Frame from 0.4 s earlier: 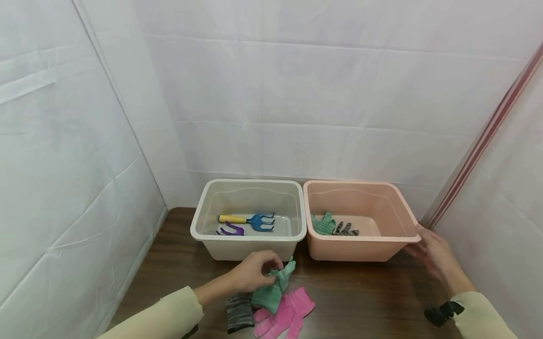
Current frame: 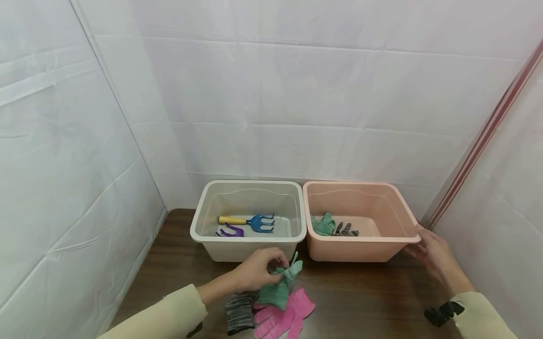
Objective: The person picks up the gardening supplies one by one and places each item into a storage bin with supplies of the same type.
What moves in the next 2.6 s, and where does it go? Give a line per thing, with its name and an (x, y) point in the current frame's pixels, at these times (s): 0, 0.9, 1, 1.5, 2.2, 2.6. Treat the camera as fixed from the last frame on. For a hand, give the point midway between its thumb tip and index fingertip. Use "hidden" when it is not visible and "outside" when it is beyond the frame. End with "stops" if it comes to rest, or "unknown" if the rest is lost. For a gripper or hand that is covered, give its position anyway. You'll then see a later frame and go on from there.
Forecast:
green knit glove: (281, 285) (297, 271) (300, 269) (306, 260) (312, 239) (320, 224)
left hand: (279, 268) (294, 253) (296, 251) (301, 245) (305, 224) (310, 210)

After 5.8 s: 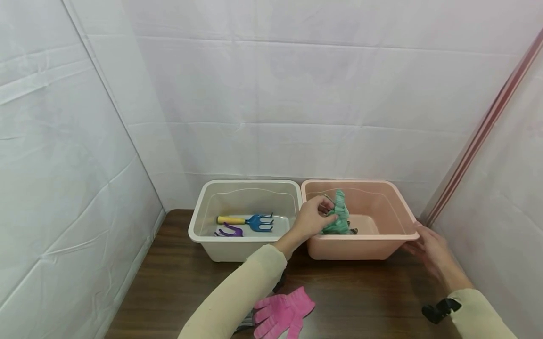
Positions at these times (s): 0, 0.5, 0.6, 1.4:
green knit glove: (339, 216) (358, 230) stops

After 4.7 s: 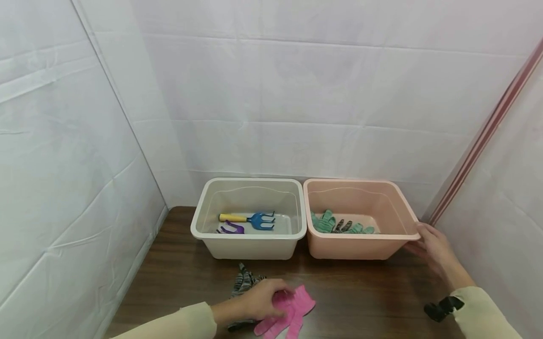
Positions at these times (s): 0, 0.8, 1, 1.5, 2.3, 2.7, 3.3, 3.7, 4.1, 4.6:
pink knit glove: (289, 310) (290, 309) (290, 309) (290, 307) (296, 301) (300, 295) (310, 276) (318, 267) (322, 251) (327, 243)
left hand: (286, 297) (286, 301) (286, 301) (286, 297) (291, 287) (295, 280) (304, 260) (311, 252) (312, 240) (318, 230)

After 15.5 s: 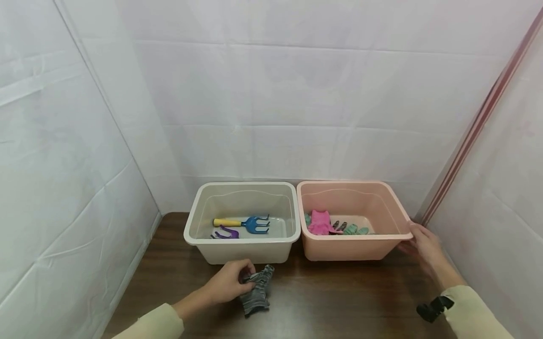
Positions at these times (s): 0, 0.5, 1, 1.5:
gray and black striped glove: (256, 289) (266, 283) (281, 274) hidden
left hand: (251, 274) (261, 270) (274, 261) unknown

